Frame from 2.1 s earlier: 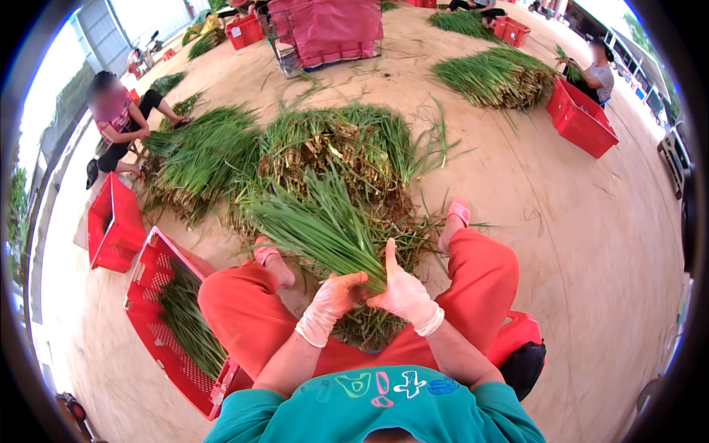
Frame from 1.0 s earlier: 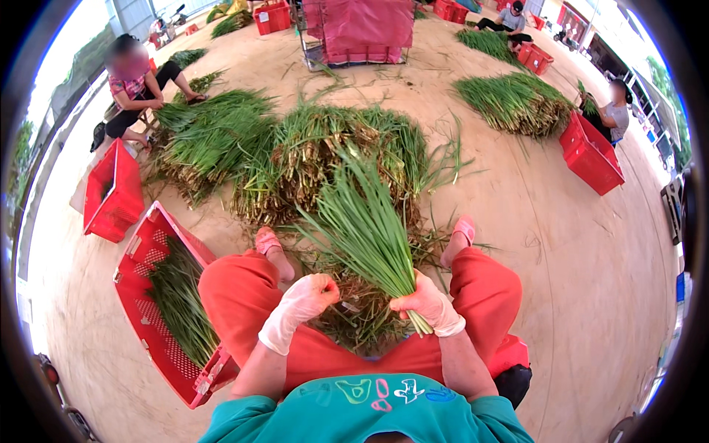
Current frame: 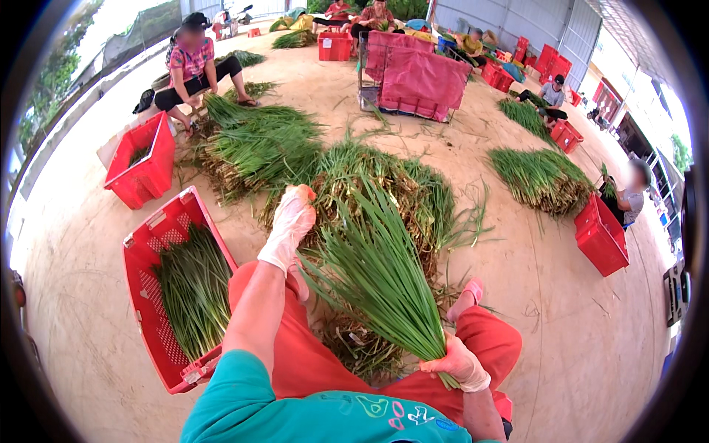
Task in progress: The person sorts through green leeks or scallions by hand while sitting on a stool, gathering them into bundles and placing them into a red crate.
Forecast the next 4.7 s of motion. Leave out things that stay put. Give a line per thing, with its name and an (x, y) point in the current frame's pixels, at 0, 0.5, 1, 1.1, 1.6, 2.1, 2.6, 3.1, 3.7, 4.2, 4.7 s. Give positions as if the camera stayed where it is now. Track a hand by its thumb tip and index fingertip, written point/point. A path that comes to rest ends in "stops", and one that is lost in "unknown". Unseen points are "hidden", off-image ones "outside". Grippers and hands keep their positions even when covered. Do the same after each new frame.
bunch of green scallions: (397, 286) (399, 291) (398, 292) (398, 291) (405, 298) (402, 300) (407, 301) (410, 299) (401, 301) (390, 308) (417, 296)
left hand: (304, 202)/(308, 194) (323, 211)/(321, 211) (344, 220)/(342, 225) (344, 225)/(344, 229) (319, 203)/(318, 203) (338, 199)/(343, 203) (342, 241)/(349, 241) (318, 195)/(313, 191) (336, 198)/(342, 196) (351, 199)/(354, 205) (289, 216)/(296, 211)
right hand: (422, 366)/(420, 338) (432, 377)/(430, 352) (433, 379)/(432, 358) (432, 380)/(432, 359) (435, 379)/(434, 358) (436, 382)/(434, 362) (441, 382)/(438, 358) (440, 383)/(437, 362) (435, 386)/(431, 362) (433, 391)/(429, 371) (445, 381)/(444, 358)

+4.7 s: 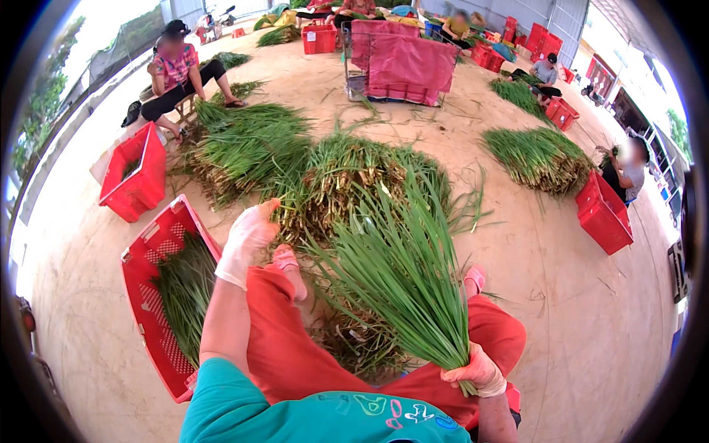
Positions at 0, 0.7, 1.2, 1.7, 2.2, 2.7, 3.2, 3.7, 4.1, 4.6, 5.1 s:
bunch of green scallions: (412, 290) (409, 290) (414, 290) (416, 289) (413, 289) (416, 288) (411, 257) (385, 245) (417, 244) (427, 270) (458, 287)
left hand: (275, 217)/(281, 211) (306, 206)/(310, 213) (326, 230)/(333, 232) (352, 249)/(359, 242) (357, 219)/(363, 209) (332, 210)/(342, 200) (397, 322)/(401, 286) (400, 296)/(405, 278) (396, 287)/(408, 281) (385, 312)/(389, 305) (365, 292)/(368, 280)
right hand: (445, 377)/(443, 354) (449, 382)/(446, 359) (447, 380)/(444, 355) (445, 379)/(443, 354) (447, 381)/(442, 355) (443, 378)/(440, 355) (405, 332)/(410, 310) (378, 324)/(398, 273) (376, 300)/(409, 263) (394, 308)/(389, 286) (446, 296)/(438, 265)

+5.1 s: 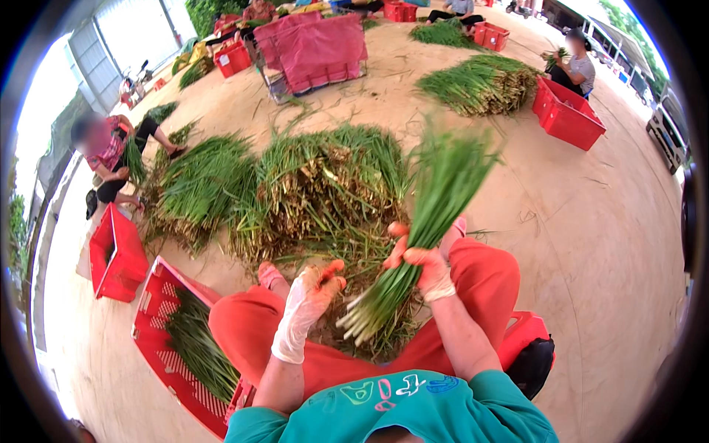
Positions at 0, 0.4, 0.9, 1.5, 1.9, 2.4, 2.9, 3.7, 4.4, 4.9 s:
bunch of green scallions: (421, 241) (437, 243) (448, 246) (447, 248) (451, 237) (434, 242) (432, 243) (428, 242) (446, 237) (440, 237)
left hand: (336, 279)/(336, 266) (318, 257)/(335, 247) (366, 277)/(376, 281) (376, 291)/(381, 285) (340, 297)/(343, 302) (367, 279)/(367, 272) (363, 284)/(361, 280) (371, 285)/(373, 285) (350, 288)/(354, 297) (346, 268)/(345, 260)
right hand: (411, 255)/(394, 227) (461, 232)/(450, 196) (470, 237)/(458, 205) (469, 228)/(460, 204) (464, 218)/(459, 203) (442, 224)/(441, 217) (441, 222)/(438, 225) (436, 223)/(435, 218) (456, 218)/(464, 211) (450, 220)/(445, 208)

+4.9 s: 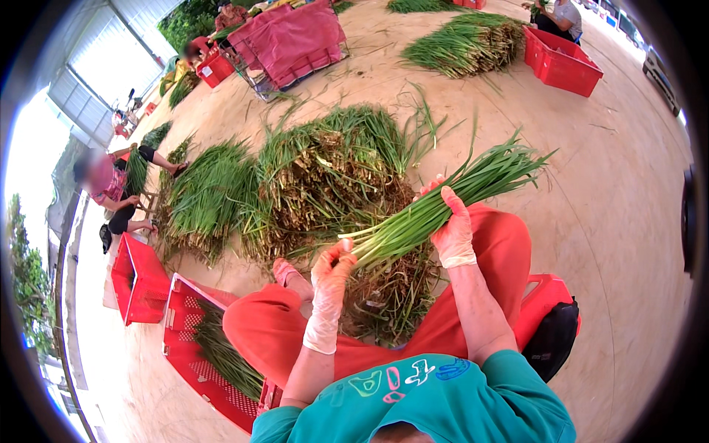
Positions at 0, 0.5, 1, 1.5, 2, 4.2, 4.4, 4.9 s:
bunch of green scallions: (438, 208) (439, 207) (474, 199) (459, 194) (429, 202) hidden hidden hidden
left hand: (347, 254)/(346, 247) (357, 273)/(354, 267) (361, 288)/(354, 274) (321, 237)/(333, 229) (405, 290)/(385, 250) (322, 220)/(329, 206) (378, 207)/(381, 206) (391, 200)/(384, 195)
right hand: (445, 189)/(439, 177) (438, 190)/(436, 182) (497, 179)/(492, 164) (466, 187)/(450, 165) (425, 196)/(408, 195) (480, 192)/(466, 181) (504, 175)/(491, 168) (509, 183)/(497, 178)

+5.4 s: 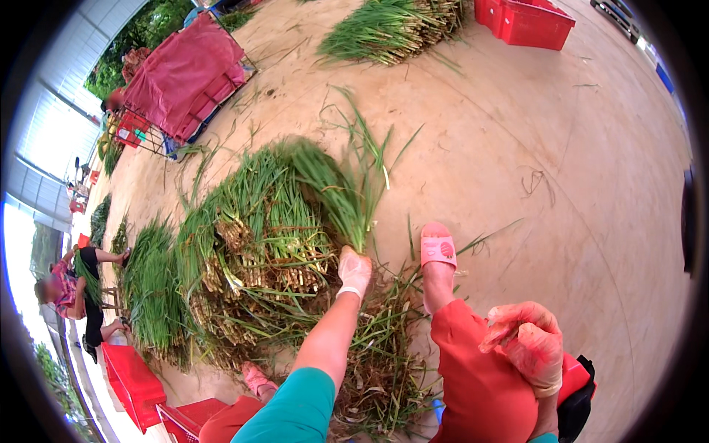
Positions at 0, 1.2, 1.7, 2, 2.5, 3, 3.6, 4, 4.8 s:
bunch of scallions with withered leaves: (341, 208) (349, 279) (269, 331) (282, 361) (365, 394) (420, 333) (518, 318) (415, 373) (418, 357)
left hand: (349, 248)/(357, 252) (326, 337)/(325, 322) (245, 385)/(225, 350) (257, 408)/(237, 374) outside/(303, 414) outside (322, 431)/(312, 416) (331, 416)/(324, 413) outside/(304, 439)
right hand: (526, 330)/(503, 313) (504, 340)/(485, 327) (363, 361)/(374, 337) (325, 372)/(317, 367) (402, 344)/(340, 340) (424, 325)/(406, 300) (480, 329)/(480, 315) (389, 379)/(394, 359) (395, 368)/(385, 345)

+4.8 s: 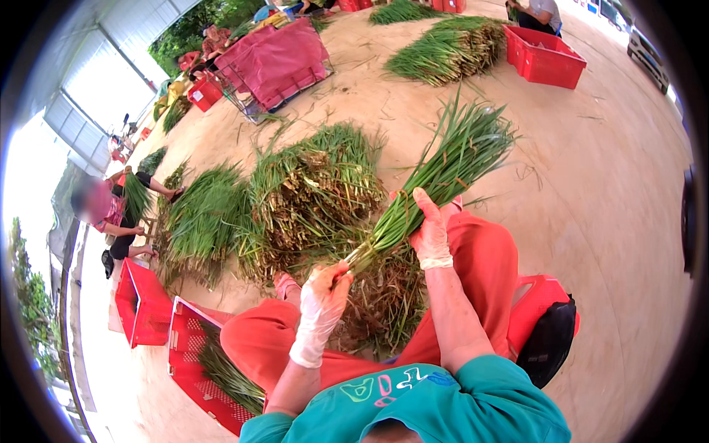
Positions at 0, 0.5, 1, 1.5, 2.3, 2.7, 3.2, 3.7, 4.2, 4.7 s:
bunch of scallions with withered leaves: (430, 188) (421, 187) (430, 201) (415, 187) (447, 203) (439, 197) (429, 191) (413, 202) (423, 202) (409, 217)
left hand: (347, 275)/(344, 271) (357, 259)/(358, 262) (308, 294)/(307, 295) (357, 271)/(356, 273) (285, 304)/(284, 306) (356, 259)/(358, 258) (366, 275)/(371, 276) (343, 284)/(340, 288) (346, 301)/(346, 295) (350, 271)/(352, 272)
right hand: (418, 193)/(412, 185) (399, 208)/(397, 188) (418, 201)/(417, 181) (390, 216)/(386, 188) (448, 192)/(449, 177) (426, 196)/(421, 185) (399, 204)/(408, 195) (403, 199)/(402, 196) (411, 195)/(412, 194) (398, 206)/(393, 205)

